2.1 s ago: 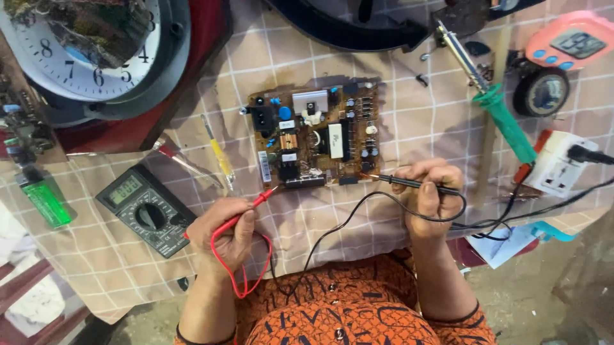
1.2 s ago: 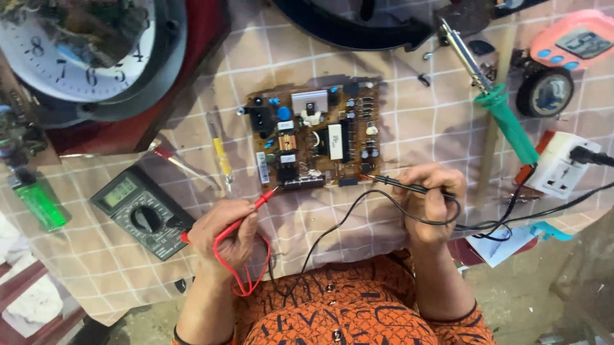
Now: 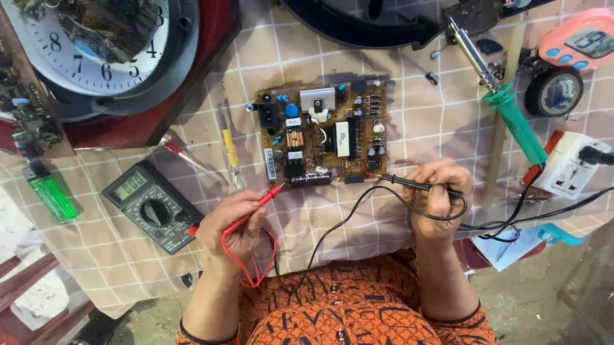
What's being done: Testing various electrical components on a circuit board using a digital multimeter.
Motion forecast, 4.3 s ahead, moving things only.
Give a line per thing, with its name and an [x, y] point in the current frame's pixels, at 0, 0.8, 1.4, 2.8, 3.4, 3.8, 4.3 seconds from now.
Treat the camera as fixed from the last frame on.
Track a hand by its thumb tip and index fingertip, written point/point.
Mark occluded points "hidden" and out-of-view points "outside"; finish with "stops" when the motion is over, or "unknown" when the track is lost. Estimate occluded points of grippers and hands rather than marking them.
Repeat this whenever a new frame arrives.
black multimeter probe: [413, 183] [412, 183] [421, 191] [429, 186] [416, 180] [416, 181] [422, 186]
right hand: [442, 183]/[438, 184] [441, 182]/[435, 183] [435, 181]/[431, 188] [461, 192]/[455, 192] [449, 184]/[443, 184] [441, 181]/[440, 185] [450, 190]/[442, 191]

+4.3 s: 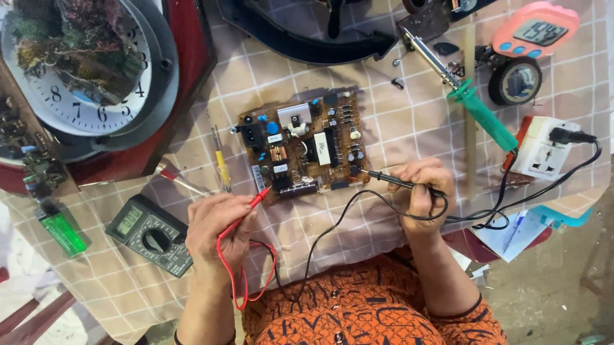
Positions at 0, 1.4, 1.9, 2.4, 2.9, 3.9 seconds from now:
black multimeter probe: [396, 181] [386, 178] [385, 180] stops
right hand: [422, 182]/[416, 185] [411, 180]/[404, 183] [406, 180]/[400, 185] [404, 184]/[397, 190] [405, 182]/[395, 190] [402, 180]/[394, 191]

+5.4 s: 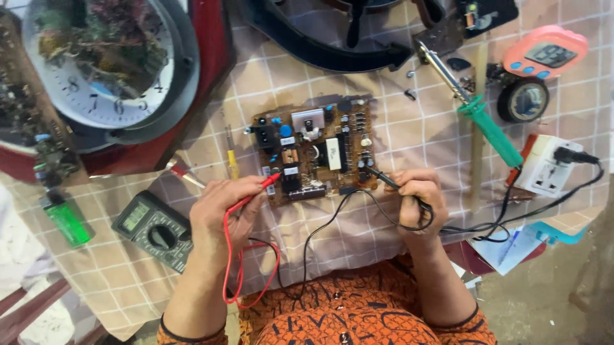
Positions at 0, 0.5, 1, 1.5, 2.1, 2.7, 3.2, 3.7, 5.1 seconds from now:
black multimeter probe: [391, 182] [390, 180] [394, 182] [388, 181] [394, 181] [393, 181] [393, 181] [392, 182] [399, 171]
right hand: [408, 187]/[402, 195] [414, 189]/[406, 192] [411, 191]/[406, 189] [397, 195]/[395, 198] [407, 189]/[415, 189] [417, 196]/[408, 192] [416, 196]/[407, 193] [416, 195]/[405, 192] [425, 184]/[414, 182]

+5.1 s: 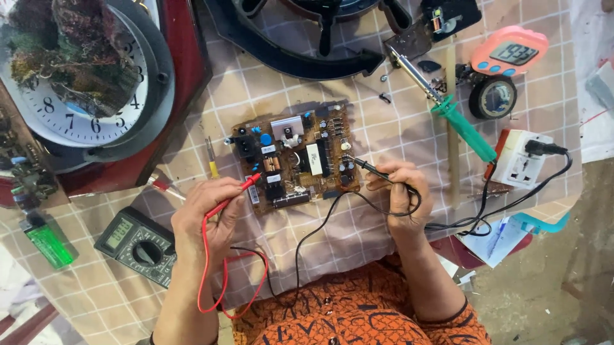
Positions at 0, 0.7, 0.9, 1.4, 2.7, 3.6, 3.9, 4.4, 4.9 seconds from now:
right hand: [402, 184]/[393, 182] [385, 191]/[378, 191] [374, 193]/[370, 195] [398, 187]/[391, 186] [394, 186]/[388, 185] [392, 188]/[387, 185] [390, 189]/[386, 186] [388, 189]/[383, 187] [394, 187]/[386, 186]

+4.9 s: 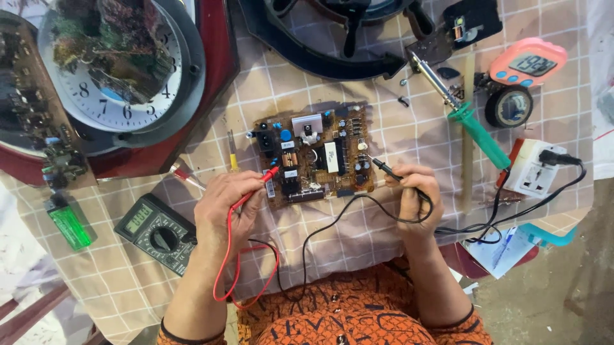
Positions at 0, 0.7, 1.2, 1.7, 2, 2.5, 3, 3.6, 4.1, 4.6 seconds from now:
red multimeter probe: [256, 189] [236, 181] [244, 178] stops
black multimeter probe: [392, 173] [432, 178] [404, 166] [401, 161] [399, 161] stops
left hand: [266, 188]/[264, 187] [240, 180]/[242, 176] [251, 179]/[251, 177] stops
right hand: [411, 187]/[402, 186] [456, 194]/[457, 186] [425, 165]/[417, 169] [420, 165]/[413, 167] [417, 165]/[409, 166] [413, 166]/[405, 165] [413, 164]/[409, 163] [413, 164]/[410, 161] [411, 166]/[408, 167] [413, 167]/[406, 167]

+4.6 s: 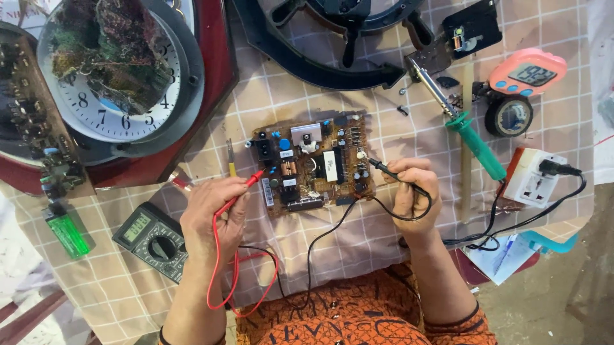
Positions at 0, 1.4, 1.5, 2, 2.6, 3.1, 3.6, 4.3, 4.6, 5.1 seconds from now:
red multimeter probe: [241, 191] [241, 194] [238, 193] [227, 190] [228, 191] [232, 188] [232, 188] [230, 193] [231, 191] [234, 190]
left hand: [249, 191]/[248, 189] [249, 194]/[249, 192] [245, 192]/[246, 191] [231, 188]/[233, 187] [236, 188]/[238, 186] [239, 188]/[239, 186] stops
right hand: [409, 180]/[403, 179] [412, 177]/[407, 176] [415, 177]/[409, 176] [416, 168]/[410, 167] [412, 167]/[406, 166] [413, 167]/[405, 167] [412, 168]/[405, 168] [411, 172]/[404, 171] stops

